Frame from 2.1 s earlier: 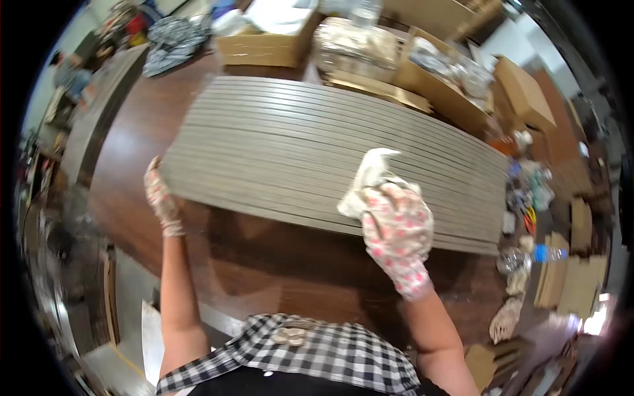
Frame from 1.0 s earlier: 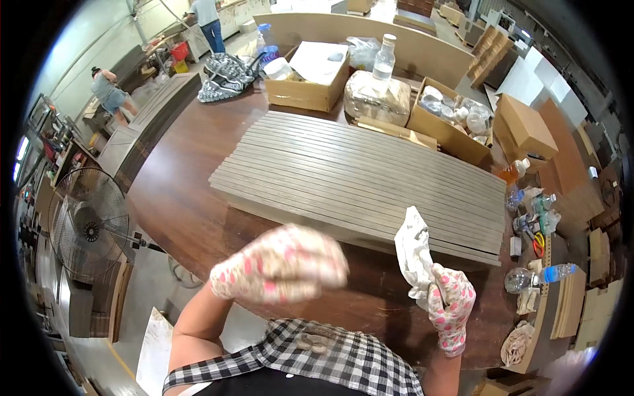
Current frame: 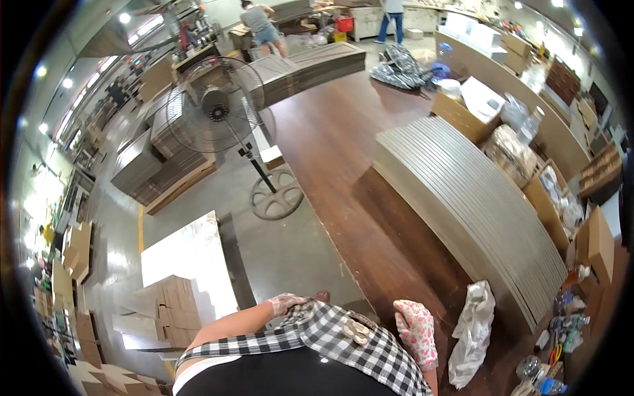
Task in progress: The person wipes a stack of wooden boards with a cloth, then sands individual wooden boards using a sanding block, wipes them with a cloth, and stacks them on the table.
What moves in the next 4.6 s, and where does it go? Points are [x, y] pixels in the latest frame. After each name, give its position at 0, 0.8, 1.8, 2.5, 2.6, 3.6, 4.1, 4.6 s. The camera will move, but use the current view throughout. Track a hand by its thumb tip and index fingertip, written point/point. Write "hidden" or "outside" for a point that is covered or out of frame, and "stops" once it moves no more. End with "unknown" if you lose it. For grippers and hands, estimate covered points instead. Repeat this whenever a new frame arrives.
left hand: [303, 296]/[305, 301] [342, 287]/[348, 274] [296, 305]/[312, 302] unknown
right hand: [398, 315]/[398, 305] [374, 250]/[363, 252] [463, 347]/[463, 320] [480, 392]/[490, 360] [480, 387]/[492, 355] [471, 365]/[484, 325] [394, 322]/[403, 315] outside/[297, 395]

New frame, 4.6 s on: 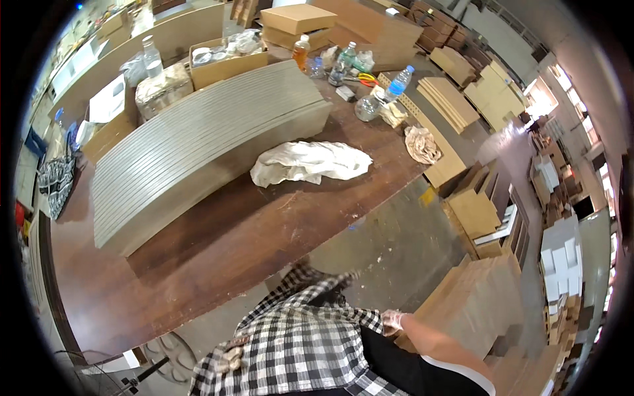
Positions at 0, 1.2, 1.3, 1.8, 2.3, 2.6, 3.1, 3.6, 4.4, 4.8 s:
white cloth: [310, 162] [310, 162] [310, 162] [310, 162] [310, 162] [310, 162] [310, 162] [299, 171] [346, 103] [278, 109]
left hand: [229, 360]/[232, 367] [230, 372]/[233, 379] [235, 359]/[240, 366] [265, 326]/[270, 328] [260, 335]/[265, 337] [253, 348]/[259, 347] [255, 299]/[255, 291] [221, 253]/[223, 247] [183, 202]/[161, 168] [175, 214]/[153, 176]
right hand: [383, 333]/[380, 327] [390, 327]/[383, 322] [392, 324]/[385, 319] [403, 305]/[396, 292] [374, 280]/[372, 282] [390, 297]/[382, 297] [358, 211]/[358, 215] [327, 166]/[326, 157] [341, 102]/[347, 96] [283, 126]/[278, 111]

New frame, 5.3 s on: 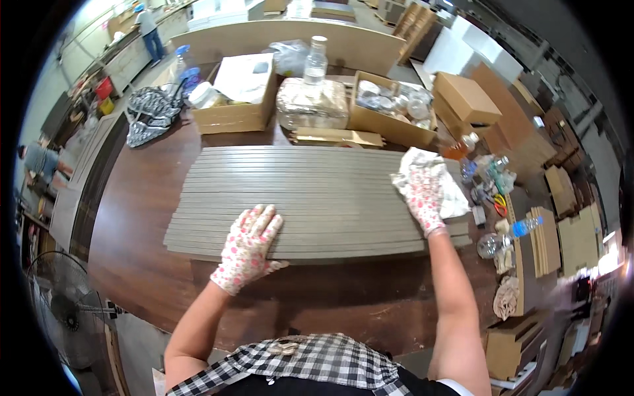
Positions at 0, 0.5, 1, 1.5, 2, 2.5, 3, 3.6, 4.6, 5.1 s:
white cloth: [428, 180] [392, 160] [417, 188] [423, 212] [423, 212] [423, 212] [427, 213] [451, 264] [447, 274] [446, 273]
small bunch of grey wooden boards: [317, 245] [317, 245] [317, 245] [317, 245] [317, 245] [317, 245] [317, 245] [317, 245] [313, 256] [332, 256]
single grey wooden board: hidden hidden hidden hidden hidden hidden hidden hidden [313, 240] [330, 238]
left hand: [283, 263]/[279, 218] [276, 268]/[272, 221] [273, 263]/[274, 216] [278, 249]/[272, 206] [281, 253]/[279, 210] [280, 252]/[276, 212] [280, 256]/[282, 218] [188, 243]/[158, 228] [158, 246]/[168, 232] [148, 236]/[167, 227]
right hand: [405, 182]/[413, 161] [378, 168]/[375, 151] [412, 204]/[415, 184] [260, 356]/[244, 336] outside outside [426, 225]/[433, 219] [461, 252]/[473, 235] [462, 259]/[469, 244] [450, 259]/[469, 231]

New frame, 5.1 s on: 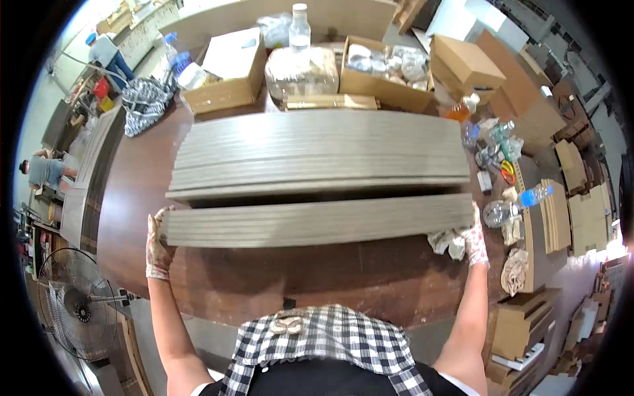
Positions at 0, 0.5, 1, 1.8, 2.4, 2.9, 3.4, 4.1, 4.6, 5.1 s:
white cloth: [448, 244] [445, 241] [440, 290] [481, 297] [359, 225] [374, 234] [374, 223] [379, 259] [385, 275] [466, 259]
small bunch of grey wooden boards: [319, 223] [316, 221] [312, 268] [313, 277] [287, 281] [297, 284] [332, 292] [327, 306] [322, 308] [323, 294]
single grey wooden board: [319, 205] [312, 207] [310, 241] [313, 233] [265, 236] [291, 245] [331, 262] [325, 298] [322, 302] [323, 289]
left hand: [147, 216]/[165, 206] [166, 206]/[177, 207] [162, 248]/[168, 241] [164, 265]/[168, 253] [168, 266]/[173, 256] [288, 224]/[285, 206] [297, 236]/[289, 230] [304, 274]/[298, 259] [311, 271]/[304, 265] [224, 262]/[217, 245]
right hand: [452, 229]/[472, 200] [446, 231]/[464, 196] [446, 268]/[464, 242] [499, 289]/[504, 274] [328, 211]/[335, 200] [321, 221]/[331, 210] [311, 230]/[322, 226] [316, 271]/[327, 267] [349, 290]/[349, 270] [475, 240]/[474, 231]

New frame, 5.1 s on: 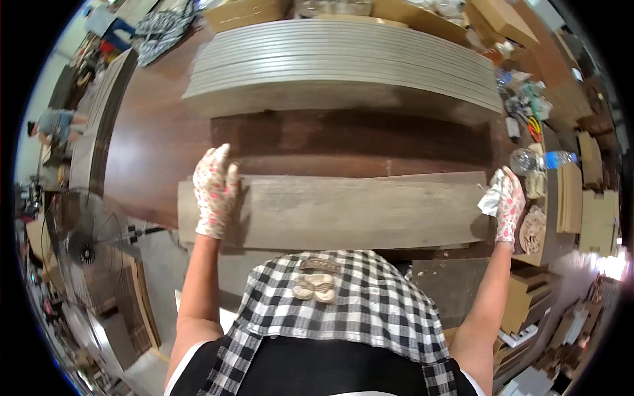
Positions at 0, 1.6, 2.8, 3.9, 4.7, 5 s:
white cloth: [493, 196] [399, 202] [523, 225] [434, 213] [264, 184] [260, 187]
yellow and grey sanding block: [537, 183] [537, 183] [537, 183] [420, 171] [235, 168] [228, 166]
small bunch of grey wooden boards: [342, 216] [324, 186] stops
single grey wooden board: [342, 211] [344, 210] [344, 210] [327, 221] [314, 214] [316, 220]
left hand: [237, 168]/[232, 148] [209, 187]/[189, 164] [356, 209]/[365, 185] [345, 222]/[343, 194] [337, 242]/[350, 226] [335, 249]/[349, 233]
right hand: [504, 179]/[502, 170] [380, 221]/[385, 198] [535, 205]/[535, 204] [432, 182]/[431, 160] [238, 165]/[236, 147] [239, 166]/[235, 147]

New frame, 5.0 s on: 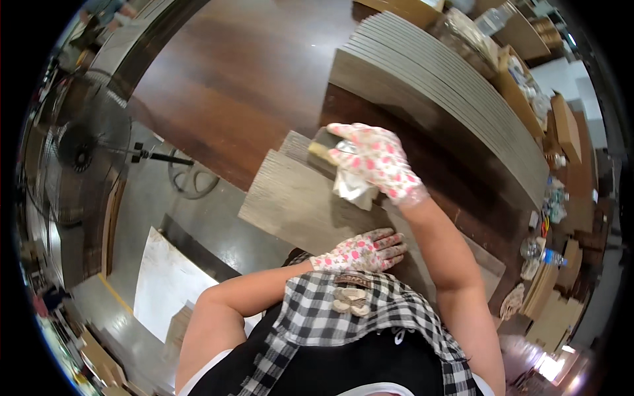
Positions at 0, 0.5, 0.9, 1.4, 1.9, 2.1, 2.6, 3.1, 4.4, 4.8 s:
white cloth: [355, 185] [430, 237] [487, 272] [504, 286] [441, 274] [396, 244] [352, 214] [407, 255] [469, 297] [480, 295]
yellow and grey sanding block: [325, 146] [419, 196] [494, 245] [516, 265] [451, 238] [385, 198] [324, 183] [396, 213] [487, 276] [496, 274]
single grey wooden board: [357, 226] [361, 238] [373, 250] [393, 256] [372, 237] [372, 237] [369, 229] [375, 233] [371, 245] [362, 241]
left hand: [382, 264]/[401, 255] [371, 275]/[387, 262] [368, 272]/[384, 261] [363, 264]/[383, 258] [336, 241]/[350, 226] [264, 203]/[251, 180] [267, 205]/[259, 188] [272, 184]/[269, 165] [213, 150]/[212, 144] [230, 176]/[226, 165]
right hand: [343, 155]/[344, 132] [429, 210]/[437, 193] [487, 247]/[495, 240] [514, 268]/[521, 262] [449, 252]/[464, 236] [394, 215]/[402, 190] [333, 185]/[339, 161] [407, 235]/[417, 213] [490, 285]/[493, 277] [499, 281]/[498, 276]

